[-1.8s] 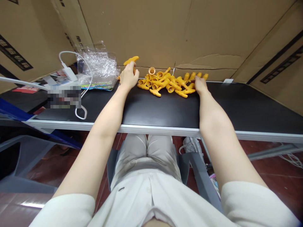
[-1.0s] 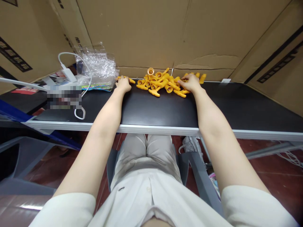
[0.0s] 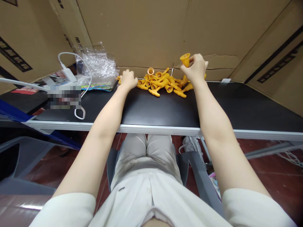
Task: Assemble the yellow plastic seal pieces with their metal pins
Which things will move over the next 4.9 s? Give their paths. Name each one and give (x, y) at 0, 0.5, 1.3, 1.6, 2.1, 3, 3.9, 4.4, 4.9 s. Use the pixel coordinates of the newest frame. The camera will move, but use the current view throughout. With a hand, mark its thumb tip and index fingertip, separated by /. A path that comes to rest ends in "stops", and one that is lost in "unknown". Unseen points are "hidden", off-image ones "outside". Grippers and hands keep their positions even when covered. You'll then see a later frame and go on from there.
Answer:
yellow T-handle with metal screw: hidden (151, 74) (145, 73) (145, 76) (148, 85) (133, 72) (123, 73) (127, 74) (132, 78)
yellow bell-shaped plastic sleeve: (186, 61) (163, 69) (160, 73) (157, 78) (171, 69) (193, 82) hidden hidden hidden
left hand: (136, 80)/(136, 75) (152, 80)/(153, 71) (146, 78)/(148, 70) (146, 80)/(147, 74) (151, 86)/(147, 86) (137, 78)/(138, 74) (132, 84)/(130, 76) (129, 87)/(132, 79) (135, 85)/(130, 80)
right hand: (179, 61)/(183, 63) (157, 76)/(159, 70) (157, 76)/(157, 71) (156, 79)/(157, 79) (168, 68)/(166, 67) (191, 81)/(191, 80) (190, 77)/(187, 82) (190, 78)/(187, 84) (186, 82)/(187, 83)

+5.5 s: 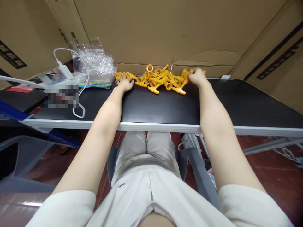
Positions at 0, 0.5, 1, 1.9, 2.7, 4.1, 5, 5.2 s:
yellow T-handle with metal screw: hidden hidden hidden (163, 80) (148, 72) (148, 75) (148, 76) (146, 74)
yellow bell-shaped plastic sleeve: (191, 73) (194, 61) (192, 56) (165, 65) (161, 77) (159, 75) (168, 69) (183, 64)
left hand: (134, 82)/(133, 81) (133, 80)/(133, 81) (135, 75)/(137, 75) (169, 83)/(167, 85) (146, 75)/(150, 67) (147, 79)/(149, 72) (147, 80)/(148, 75) (144, 79)/(144, 77)
right hand: (188, 74)/(187, 76) (190, 61)/(190, 62) (187, 52)/(186, 50) (167, 55)/(155, 53) (156, 80)/(156, 78) (156, 77)/(158, 76) (165, 68)/(163, 65) (177, 64)/(180, 62)

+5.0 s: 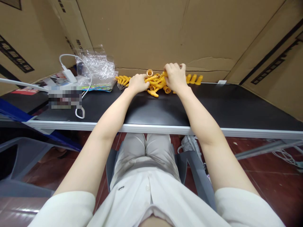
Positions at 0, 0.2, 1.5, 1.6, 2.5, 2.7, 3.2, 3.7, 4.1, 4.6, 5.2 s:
yellow T-handle with metal screw: (148, 80) (145, 78) (131, 65) (131, 66) (130, 80) (130, 79) (130, 79) (130, 79) hidden hidden hidden
yellow bell-shaped plastic sleeve: (166, 74) (181, 69) (188, 83) (188, 82) (188, 82) (188, 82) (188, 82) hidden hidden hidden hidden
yellow bell-shaped plastic sleeve: (150, 73) (150, 73) (150, 73) (150, 73) (150, 73) (150, 73) (150, 73) (150, 73) (150, 73) (154, 71) (156, 78)
left hand: (147, 84)/(148, 79) (144, 83)/(144, 81) (133, 70)/(133, 73) (131, 72)/(132, 73) (136, 92)/(132, 83) (133, 91)/(132, 84) (129, 93)/(129, 79) (130, 90)/(130, 80) (131, 87)/(131, 79) (137, 82)/(139, 67) (144, 81)/(147, 74)
right hand: (163, 73)/(161, 70) (175, 69)/(178, 68) (186, 87)/(187, 86) (186, 87)/(188, 86) (185, 88)/(188, 87) (185, 88)/(187, 87) (185, 89)/(187, 87) (178, 79)/(178, 72) (151, 78)/(145, 67) (153, 70)/(150, 68) (157, 80)/(155, 77)

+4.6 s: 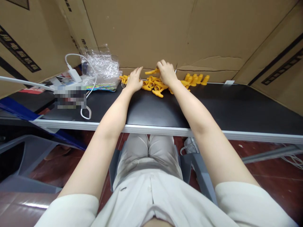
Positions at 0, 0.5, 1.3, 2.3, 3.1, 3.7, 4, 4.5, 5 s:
yellow T-handle with metal screw: (151, 73) (148, 75) (152, 78) (151, 77) (154, 83) (154, 87) (151, 85) (154, 79) (140, 75)
yellow bell-shaped plastic sleeve: (159, 71) (161, 78) (163, 80) (163, 78) (165, 76) (165, 76) (165, 75) (189, 68) (194, 77)
left hand: (142, 82)/(144, 67) (149, 81)/(151, 74) (150, 83)/(153, 75) (151, 82)/(153, 77) (156, 84)/(155, 84) (158, 82)/(157, 90) (158, 77)/(155, 88) (156, 77)/(155, 80) (144, 77)/(143, 73)
right hand: (158, 70)/(155, 68) (162, 80)/(159, 77) (165, 81)/(162, 78) (166, 80)/(162, 75) (169, 73)/(163, 73) (169, 73)/(161, 74) (168, 72)/(160, 73) (186, 69)/(186, 65) unknown

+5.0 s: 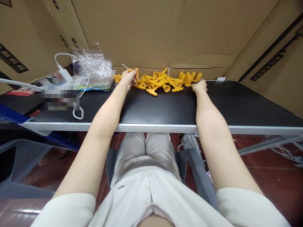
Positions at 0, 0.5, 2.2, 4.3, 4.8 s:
yellow T-handle with metal screw: (134, 73) (133, 71) (119, 63) (130, 79) hidden
yellow bell-shaped plastic sleeve: (187, 74) (192, 80) stops
left hand: (137, 75)/(136, 71) (137, 76)/(135, 71) (132, 77)/(128, 63) (131, 85)/(130, 73) (131, 84)/(131, 74)

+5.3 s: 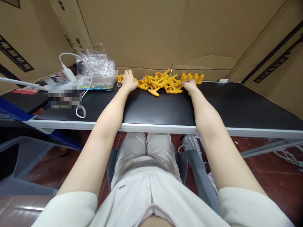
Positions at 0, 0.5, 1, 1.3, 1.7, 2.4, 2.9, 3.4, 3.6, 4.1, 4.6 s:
yellow T-handle with sleeve attached: (180, 83) (179, 70) (160, 71) (156, 78) (156, 81) (156, 80) (155, 73) (156, 72) (156, 75) stops
left hand: (135, 84)/(135, 73) (139, 81)/(138, 64) (151, 84)/(152, 66) (149, 80)/(152, 69) (147, 78)/(152, 68) (145, 81)/(149, 67) (147, 76)/(149, 60) (146, 76)/(150, 63) (148, 77)/(152, 64) (150, 79)/(153, 67) (147, 81)/(153, 78)
right hand: (180, 81)/(180, 81) (184, 74)/(184, 70) (165, 70)/(165, 67) (156, 78)/(157, 75) (153, 82)/(157, 81) (159, 83)/(158, 79) (162, 72)/(157, 70) (163, 74)/(159, 71) (161, 80)/(158, 74) (162, 77)/(159, 75) (160, 75)/(157, 76)

